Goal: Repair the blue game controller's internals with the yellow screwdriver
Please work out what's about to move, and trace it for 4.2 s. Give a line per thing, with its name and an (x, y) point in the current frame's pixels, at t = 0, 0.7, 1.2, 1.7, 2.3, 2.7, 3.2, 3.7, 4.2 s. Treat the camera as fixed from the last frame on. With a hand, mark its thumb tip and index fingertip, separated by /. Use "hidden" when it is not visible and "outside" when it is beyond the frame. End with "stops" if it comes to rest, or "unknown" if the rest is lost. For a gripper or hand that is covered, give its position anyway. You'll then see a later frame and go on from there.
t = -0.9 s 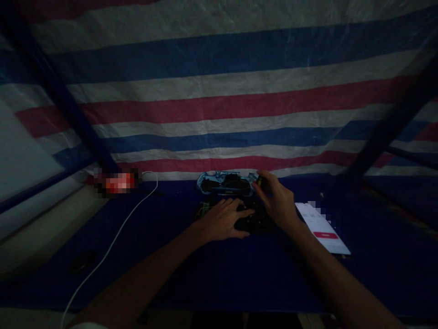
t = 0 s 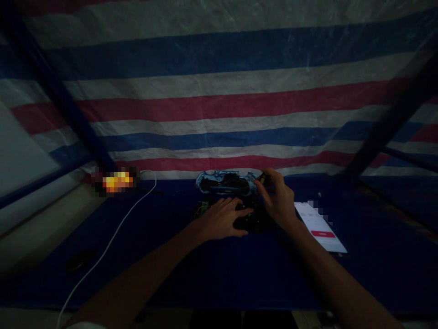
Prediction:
right hand: (257, 183)/(259, 171) (256, 183)/(258, 170) (260, 182)/(256, 171) (266, 178)/(262, 171) (255, 177)/(256, 172) (256, 180)/(255, 173) (258, 182)/(261, 171) stops

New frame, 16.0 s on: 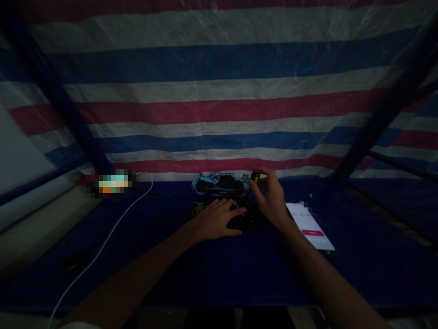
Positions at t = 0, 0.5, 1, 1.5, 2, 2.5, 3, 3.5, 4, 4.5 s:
yellow and black screwdriver: (254, 181) (253, 182) (253, 182) (267, 180) (257, 182) (254, 183) stops
right hand: (253, 181)/(255, 170) (250, 184)/(251, 172) (251, 186)/(251, 173) (264, 183)/(272, 170) (254, 186)/(256, 173) (252, 185)/(254, 173) (248, 185)/(255, 173) (252, 180)/(255, 173) stops

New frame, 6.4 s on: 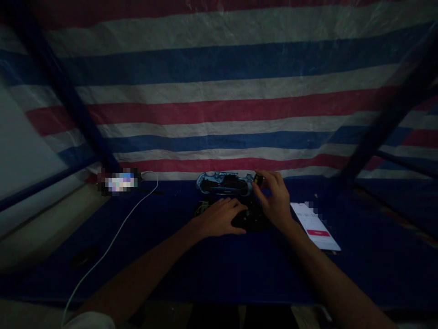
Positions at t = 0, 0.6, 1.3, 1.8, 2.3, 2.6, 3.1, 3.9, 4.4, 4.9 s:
yellow and black screwdriver: (257, 182) (256, 183) (267, 184) (269, 182) (272, 181) (274, 182) (282, 181) (278, 182) (277, 183) (263, 190)
left hand: (247, 232)/(248, 209) (246, 233)/(250, 210) (246, 233)/(253, 214) (250, 230)/(249, 209) (251, 223)/(250, 206) (253, 212)/(252, 206) (202, 185)/(204, 186) (178, 193)/(181, 197) (190, 187)/(193, 186) (215, 209)/(220, 200)
right hand: (256, 183)/(256, 171) (254, 185)/(256, 172) (262, 187)/(267, 173) (264, 183)/(271, 170) (267, 184)/(276, 170) (268, 183)/(281, 170) (278, 177)/(294, 168) (273, 180)/(288, 168) (270, 184)/(283, 170) (257, 191)/(262, 177)

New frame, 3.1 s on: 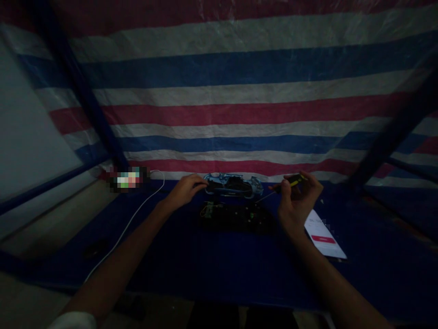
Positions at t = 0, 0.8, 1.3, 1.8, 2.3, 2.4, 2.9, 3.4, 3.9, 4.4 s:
yellow and black screwdriver: (287, 185) (283, 186) (282, 187) (268, 193) (270, 194) (268, 194) (268, 196) (269, 196) (271, 195) (269, 193)
left hand: (207, 186)/(209, 187) (184, 193)/(186, 197) (196, 187)/(198, 187) (220, 210)/(225, 202) (223, 220)/(227, 204) stops
right hand: (283, 181)/(300, 172) (278, 183)/(294, 172) (275, 187)/(289, 174) (262, 194)/(268, 180) (267, 191)/(271, 185) (269, 193)/(269, 185) (274, 192)/(270, 183) (273, 193)/(268, 183) (267, 192)/(269, 184) (271, 192)/(269, 182)

